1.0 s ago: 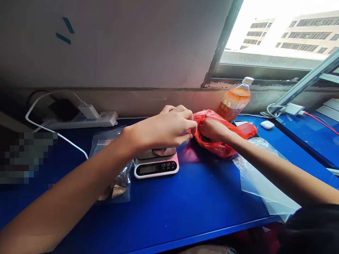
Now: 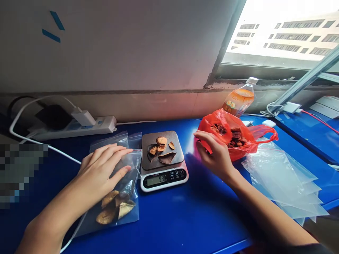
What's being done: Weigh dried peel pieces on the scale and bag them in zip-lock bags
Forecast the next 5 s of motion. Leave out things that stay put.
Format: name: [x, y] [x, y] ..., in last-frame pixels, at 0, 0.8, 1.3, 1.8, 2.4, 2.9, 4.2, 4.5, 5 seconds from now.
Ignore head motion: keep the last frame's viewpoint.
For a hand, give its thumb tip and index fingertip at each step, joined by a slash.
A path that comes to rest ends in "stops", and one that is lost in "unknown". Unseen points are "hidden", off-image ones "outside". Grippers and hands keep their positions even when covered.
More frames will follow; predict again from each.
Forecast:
small dried peel piece: [172, 145] [172, 145] [172, 145] [172, 145] [172, 145] [185, 142] hidden hidden hidden
left hand: [128, 162]/[132, 152] [123, 164]/[131, 155] [125, 164]/[131, 154] [126, 166]/[132, 155] [126, 166]/[132, 155] [125, 165]/[132, 155] [213, 158]/[213, 155] [219, 165]/[224, 161] [221, 161]/[226, 159]
right hand: [197, 143]/[191, 136] [196, 150]/[196, 151] [217, 176]/[216, 181] [218, 174]/[217, 184] [182, 141]/[193, 144] [185, 147]/[187, 148] [224, 152]/[230, 158] [211, 147]/[211, 151] [244, 127]/[240, 128]

